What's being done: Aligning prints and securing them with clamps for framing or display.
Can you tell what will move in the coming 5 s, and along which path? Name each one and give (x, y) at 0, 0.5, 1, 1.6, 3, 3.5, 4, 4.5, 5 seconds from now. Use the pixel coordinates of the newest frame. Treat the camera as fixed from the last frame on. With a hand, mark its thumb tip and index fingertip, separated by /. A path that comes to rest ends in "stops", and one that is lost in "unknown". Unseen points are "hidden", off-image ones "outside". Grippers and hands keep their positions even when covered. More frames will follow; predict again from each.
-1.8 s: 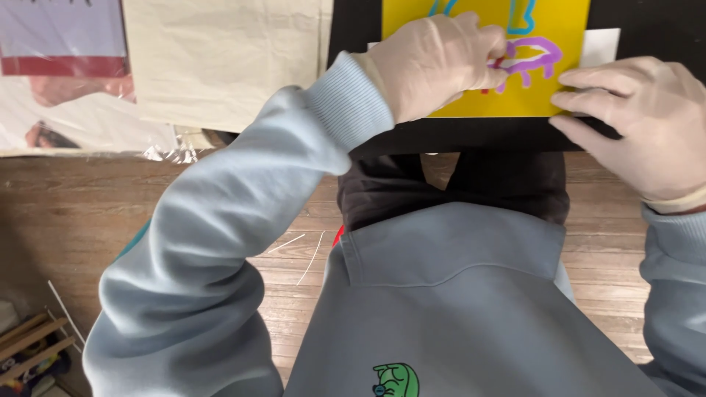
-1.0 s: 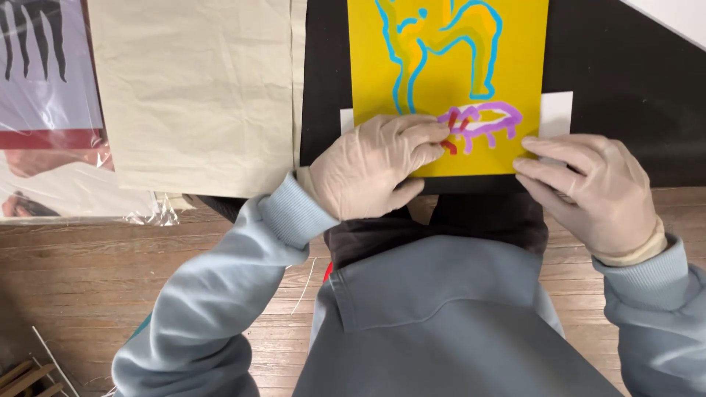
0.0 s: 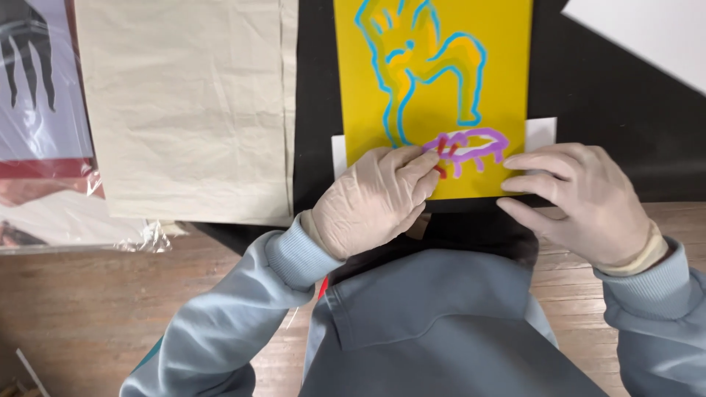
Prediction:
white cardboard strip: (649, 33) (662, 28) (645, 31) (420, 152) (430, 160) stops
left hand: (423, 205)/(432, 163) (406, 186)/(429, 156) (404, 192)/(433, 160) (422, 202)/(433, 168) (423, 217)/(419, 196) (409, 213)/(413, 198) (390, 192)/(394, 147) stops
right hand: (507, 199)/(517, 178) (637, 99)/(673, 37) (612, 126)/(626, 61) (476, 188)/(449, 134) (469, 198)/(446, 139) (467, 199)/(444, 143) (467, 193)/(443, 141) stops

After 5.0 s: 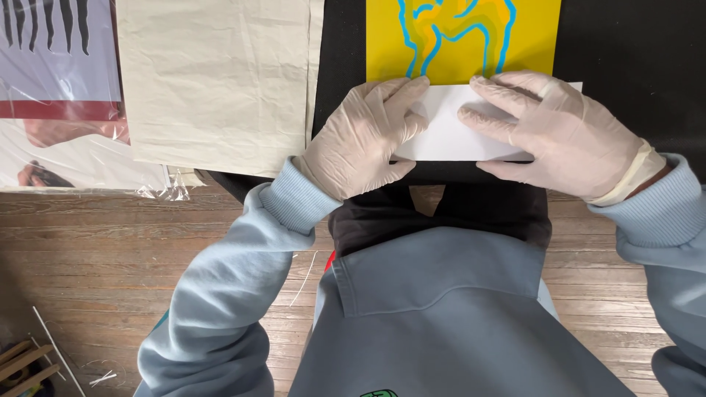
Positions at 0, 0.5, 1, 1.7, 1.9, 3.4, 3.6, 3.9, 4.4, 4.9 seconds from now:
white cardboard strip: (455, 122) (454, 121) (454, 125) (458, 128) (457, 124) (443, 137) (446, 135) (453, 132) (452, 135) (448, 137)
orange spring clamp: hidden hidden hidden hidden hidden hidden hidden outside outside (609, 228)
left hand: (409, 165)/(416, 117) (379, 178)/(421, 114) (390, 157)/(418, 112) (407, 144)/(421, 116) (422, 146)/(434, 120) (435, 161)/(440, 134) (434, 162)/(444, 135) (427, 152)/(448, 131) (426, 153)/(441, 136) (424, 147)/(422, 143)

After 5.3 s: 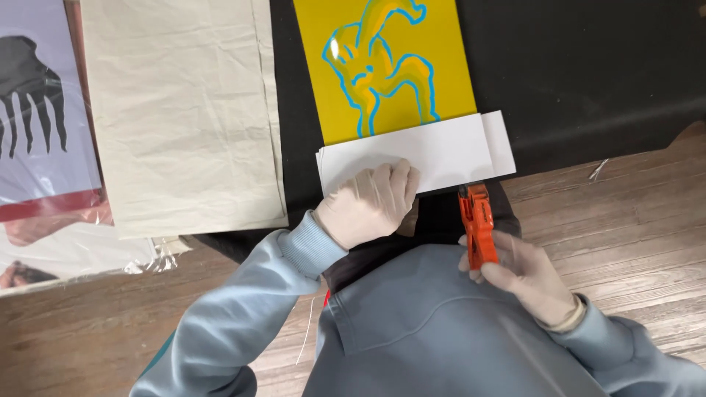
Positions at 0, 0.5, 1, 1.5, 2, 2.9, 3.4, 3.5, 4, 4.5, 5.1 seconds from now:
white cardboard strip: (406, 161) (406, 161) (408, 165) (406, 164) (404, 164) (411, 169) (409, 168) (415, 181) (417, 216) (399, 174) (391, 176)
orange spring clamp: (478, 224) (474, 203) (472, 197) (471, 200) (468, 203) (462, 209) stops
orange spring clamp: hidden hidden hidden hidden hidden hidden hidden hidden hidden (258, 150) (338, 258)
yellow print with blue figure: (386, 69) (386, 69) (386, 69) (386, 69) (386, 69) (390, 79) (392, 70) (398, 85) (389, 121) (382, 78) (375, 81)
white backing strip: (499, 143) (499, 143) (499, 143) (499, 143) (499, 143) (499, 145) (493, 143) (498, 156) (500, 189) (483, 148) (477, 155)
left hand: (394, 177)/(393, 166) (397, 189)/(402, 164) (401, 193)/(404, 166) (401, 192)/(402, 166) (396, 189)/(398, 167) (396, 187)/(403, 168) (402, 189)/(402, 159) (376, 130)/(384, 94) outside (285, 202)/(286, 159) (372, 274)/(360, 278)
right hand: (485, 269)/(469, 240) (478, 246)/(466, 225) (480, 236)/(464, 213) (491, 238)/(471, 216) (424, 209)/(419, 161) (488, 170)/(476, 165) (483, 175)/(474, 170) (483, 179)/(475, 174) (480, 218)/(480, 214) (465, 179)/(459, 173) (462, 180)/(455, 172)

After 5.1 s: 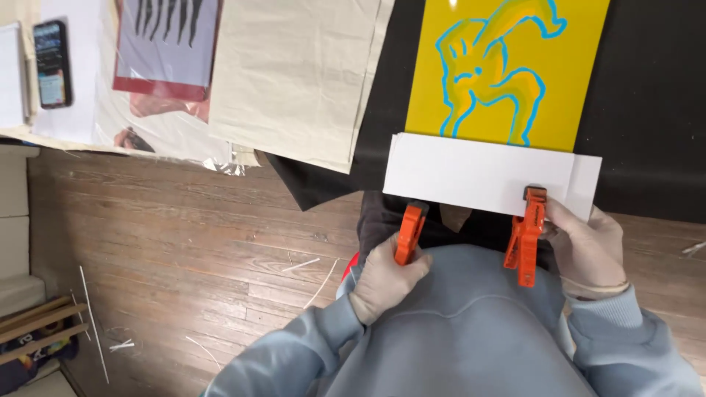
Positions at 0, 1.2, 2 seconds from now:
white cardboard strip: (481, 176) (486, 179) (502, 180)
orange spring clamp: (410, 233) (434, 209) (434, 209)
yellow print with blue figure: (503, 77) (507, 89) (524, 83)
white backing strip: (584, 187) (586, 185) (604, 183)
left hand: (430, 259)/(417, 258) (404, 210)/(395, 192) (413, 200)/(394, 165)
right hand: (557, 206)/(550, 196) (561, 211)/(557, 198) (579, 213)/(574, 202)

